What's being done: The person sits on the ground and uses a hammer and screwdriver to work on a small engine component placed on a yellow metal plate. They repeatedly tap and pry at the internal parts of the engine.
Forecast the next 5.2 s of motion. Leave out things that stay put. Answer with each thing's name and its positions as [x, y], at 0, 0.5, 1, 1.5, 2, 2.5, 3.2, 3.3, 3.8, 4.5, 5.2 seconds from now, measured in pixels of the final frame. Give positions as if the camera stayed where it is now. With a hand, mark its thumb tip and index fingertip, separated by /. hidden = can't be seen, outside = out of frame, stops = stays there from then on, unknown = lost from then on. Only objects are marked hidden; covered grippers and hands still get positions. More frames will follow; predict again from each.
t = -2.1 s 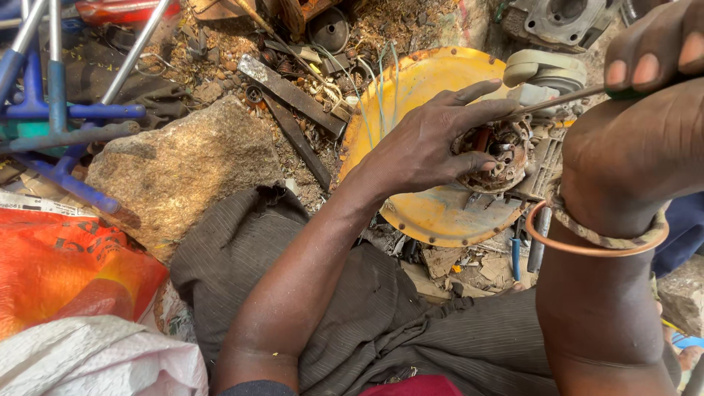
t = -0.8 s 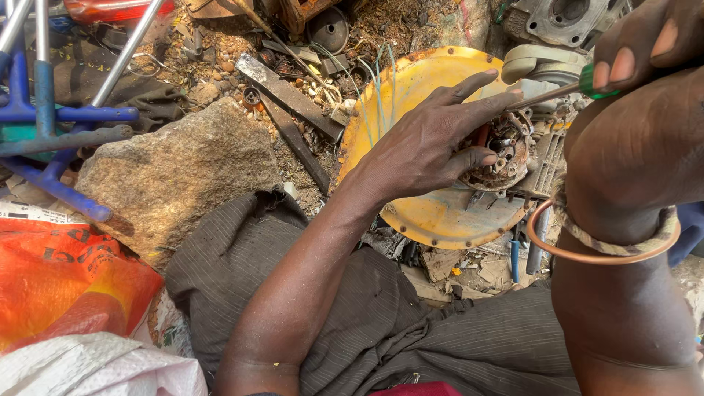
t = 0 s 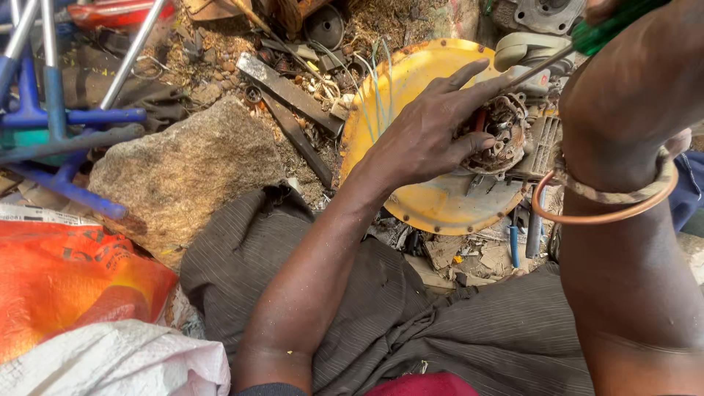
green-handled screwdriver: [577, 44] [551, 70] [568, 49] [637, 127] [608, 165] [582, 189] [594, 184] [597, 194] [578, 203] [492, 211] [608, 172]
left hand: [493, 148]/[513, 77] [496, 148]/[518, 73] [482, 157]/[497, 84] [471, 184]/[490, 89] [468, 182]/[484, 88] [467, 178]/[488, 86] [457, 162]/[483, 83] [460, 162]/[487, 81] [460, 171]/[485, 85] [451, 158]/[459, 80] [464, 150]/[478, 71]
right hand: [687, 20]/[628, 44] [674, 31]/[610, 60] outside/[639, 71] outside/[681, 154] outside/[661, 164] [576, 205]/[584, 179] [596, 216]/[599, 193] [588, 212]/[598, 191] [561, 216]/[584, 200] [491, 221]/[497, 206] [623, 197]/[643, 186]

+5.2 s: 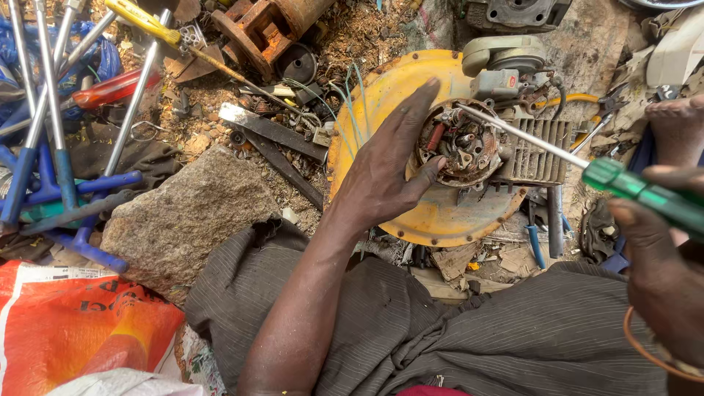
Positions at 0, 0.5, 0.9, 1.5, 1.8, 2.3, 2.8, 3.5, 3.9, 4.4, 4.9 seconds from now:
green-handled screwdriver: [594, 171] [565, 80] [556, 75] [519, 63] [551, 67] [529, 52] [512, 67] [548, 42] [546, 52] hidden hidden
steel hammer: [554, 218] [554, 218] [554, 218] [554, 218] [554, 218] [554, 218] [554, 218] [554, 218] [554, 218] [554, 218] [557, 190]
left hand: [441, 164]/[435, 88] [447, 166]/[459, 97] [449, 167]/[459, 100] [443, 166]/[439, 112] [445, 167]/[438, 116] [448, 159]/[462, 87] [450, 162]/[461, 92] [446, 165]/[461, 88] [455, 167]/[444, 96] [443, 175]/[432, 96] [419, 152]/[405, 111]
right hand: [613, 198]/[636, 183] [592, 87]/[612, 45] [587, 80]/[594, 54] [529, 67]/[531, 46] [534, 78]/[535, 59] [543, 60]/[544, 45] [522, 60]/[520, 50] [525, 62]/[523, 58] [550, 77]/[545, 76] [404, 345]/[424, 338] [537, 205]/[565, 202]

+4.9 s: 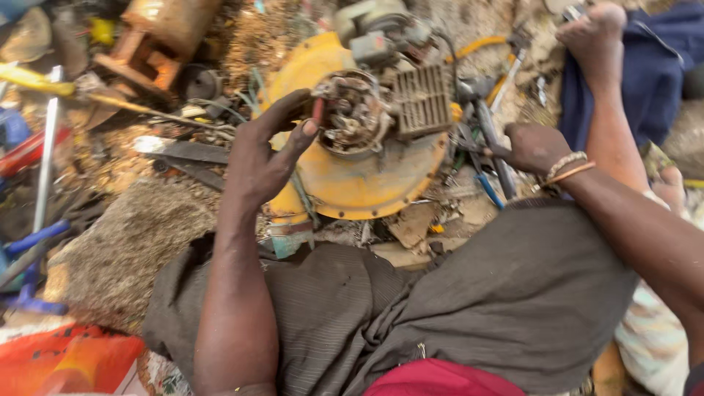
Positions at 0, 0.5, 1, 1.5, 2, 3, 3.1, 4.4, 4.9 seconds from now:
steel hammer: [489, 132] [512, 95] [557, 210] [547, 221] [506, 165] [518, 129] [507, 140] [530, 125] [530, 125]
blue-handled metal snips: [480, 171] [480, 171] [480, 171] [480, 171] [480, 171] [480, 171] [480, 171] [478, 165] [594, 105]
small red cylindrical engine part: [319, 111] [319, 111] [319, 111] [319, 111] [319, 111] [286, 93] [279, 92] [286, 114] [280, 80]
left hand: [316, 128]/[302, 95] [274, 104]/[259, 100] [174, 84]/[145, 63] [140, 87]/[112, 71] [135, 84]/[110, 72] [298, 105]/[289, 79] [296, 102]/[287, 72] [300, 120]/[278, 99] [298, 85]/[286, 60]
right hand: [477, 151]/[504, 142] [506, 109]/[510, 117] [557, 218]/[501, 181] [616, 198]/[530, 174] [493, 184]/[461, 189] [519, 117]/[510, 134] [509, 124]/[502, 140] [476, 189]/[485, 142] [559, 174]/[542, 107]

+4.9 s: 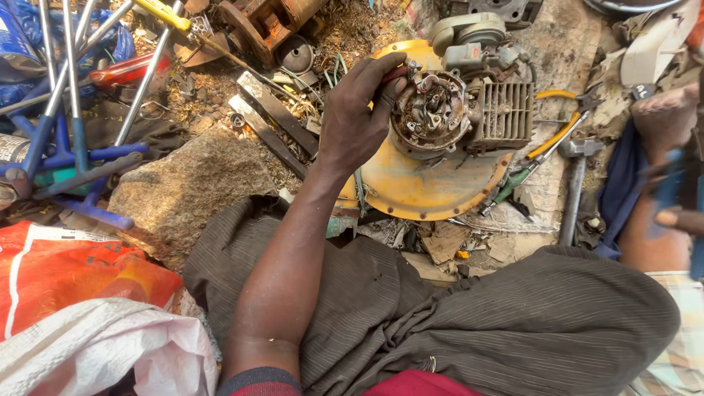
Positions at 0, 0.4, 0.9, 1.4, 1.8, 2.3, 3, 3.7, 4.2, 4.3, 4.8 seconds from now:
small engine with yellow housing: [431, 126] [431, 126] [431, 126] [431, 126] [431, 126] [431, 126] [427, 127] [431, 130] [430, 131] [433, 134] [439, 142]
blue-handled metal snips: [676, 176] [417, 185] [415, 187] outside outside [557, 217] [521, 225] stops
small red cylindrical engine part: [396, 73] [408, 75] [309, 43] [383, 44] hidden hidden hidden hidden hidden hidden hidden
left hand: [404, 82]/[402, 56] [408, 86]/[407, 62] [320, 45]/[312, 27] [403, 54]/[405, 32] [552, 44]/outside [391, 100]/[369, 54] [421, 168]/[420, 75] [431, 183]/[436, 81] [432, 199]/[447, 96] [433, 202]/[457, 105] [436, 204]/[456, 110]
right hand: [606, 233]/[603, 168] [436, 203]/[407, 188] [427, 228]/[405, 191] [644, 173]/[667, 153] [640, 159]/[643, 139] [530, 242]/[536, 203] [586, 134]/[591, 124] [652, 83]/[652, 79] [616, 178]/[625, 156] [538, 137]/[562, 112] [518, 128]/[516, 145]

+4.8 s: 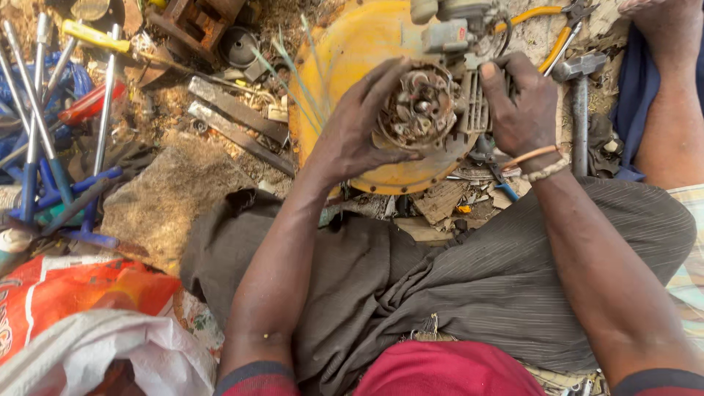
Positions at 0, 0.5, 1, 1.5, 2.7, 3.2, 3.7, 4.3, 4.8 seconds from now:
small engine with yellow housing: [407, 99] [388, 93] [388, 95] [393, 94] [412, 103] stops
left hand: [409, 164]/[399, 62] [388, 153]/[394, 144] outside [338, 152]/[285, 123] [351, 169]/[326, 107] [395, 111]/[384, 65] [297, 69]/[281, 55] [302, 73]/[289, 65] [332, 73]/[320, 58]
right hand: [485, 63]/[493, 82] [456, 40]/[463, 44] [451, 42]/[457, 46] [462, 49]/[465, 57] [499, 70]/[506, 73] [511, 67]/[512, 58] [527, 159]/[532, 146] [450, 218]/[434, 194] [442, 203]/[423, 192]

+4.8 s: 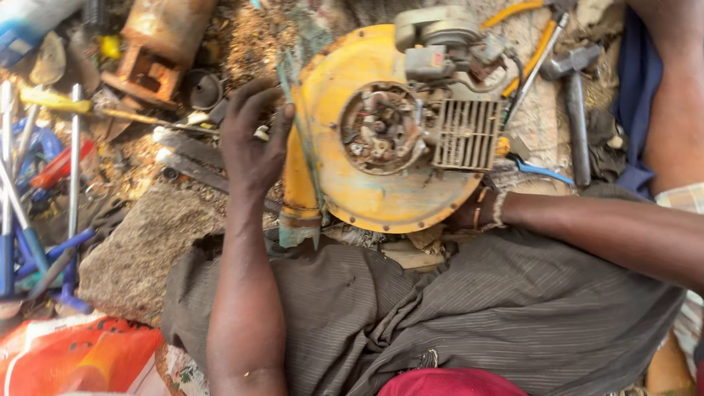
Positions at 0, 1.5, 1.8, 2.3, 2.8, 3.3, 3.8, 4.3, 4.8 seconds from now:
green-handled screwdriver: hidden [349, 103] [329, 104] [353, 100] [372, 105] [401, 76] [392, 99] [430, 119] [454, 92]
left hand: [292, 108]/[279, 94] [387, 143]/[391, 122] [391, 140]/[391, 120] [390, 141]/[391, 118] [382, 173]/[369, 85] [376, 156]/[375, 98] [358, 152]/[394, 121] [370, 153]/[355, 102] [368, 155]/[355, 105]
right hand: [435, 217]/[415, 206] [352, 112]/[347, 63] [359, 108]/[344, 24] [382, 93]/[370, 18] [396, 82]/[393, 22] [414, 24]/outside [415, 78]/[417, 37] [441, 101]/[448, 77] [470, 107]/[470, 93]

